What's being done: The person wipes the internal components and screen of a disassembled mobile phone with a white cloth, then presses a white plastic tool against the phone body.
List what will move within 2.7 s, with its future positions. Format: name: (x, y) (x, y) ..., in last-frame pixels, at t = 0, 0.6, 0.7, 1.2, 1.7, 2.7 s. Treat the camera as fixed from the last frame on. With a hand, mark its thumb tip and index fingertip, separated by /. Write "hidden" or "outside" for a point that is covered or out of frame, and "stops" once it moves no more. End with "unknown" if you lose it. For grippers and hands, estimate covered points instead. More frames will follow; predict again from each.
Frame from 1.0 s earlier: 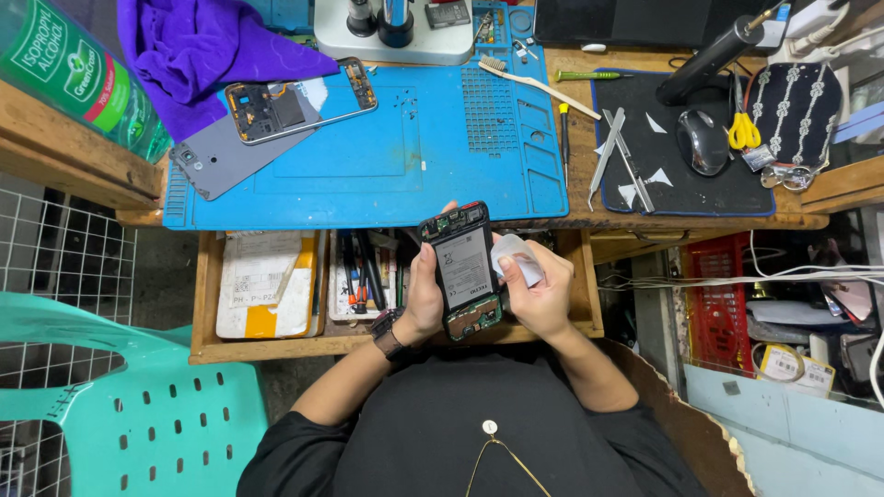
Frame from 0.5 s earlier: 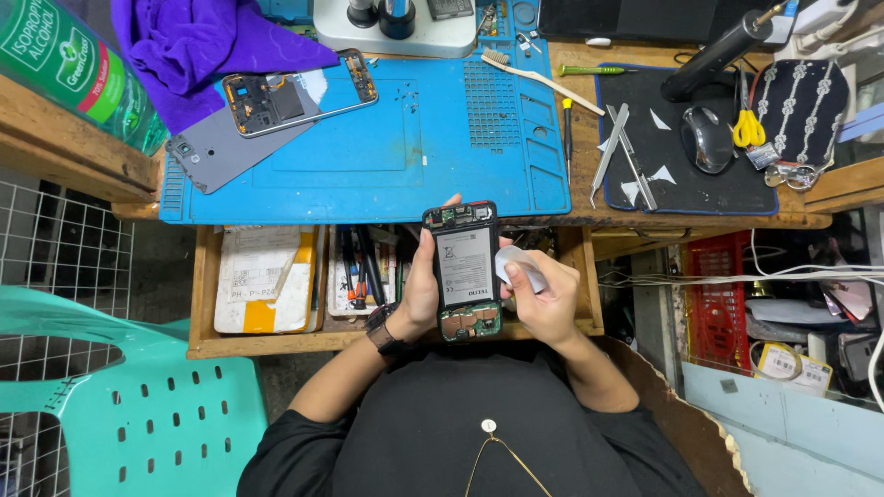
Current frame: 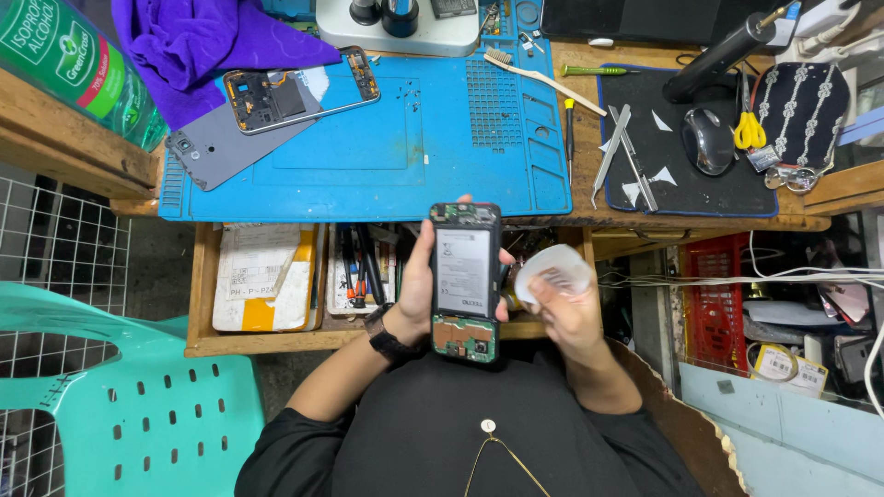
opened black phone with exposed battery: (464, 282) (462, 278) (464, 277) (457, 260) (467, 267) (493, 286)
white plastic pry card: (552, 273) (568, 164) (555, 150) (518, 141) stops
left hand: (424, 218)/(474, 194) (411, 225)/(461, 192) (413, 225)/(463, 192) (410, 225)/(481, 217) (435, 255)/(479, 215) (480, 274)/(504, 260)
right hand: (534, 281)/(527, 264) (562, 186)/(568, 160) (543, 177)/(561, 132) (502, 201)/(511, 155) (467, 275)/(483, 228) (490, 270)/(502, 242)

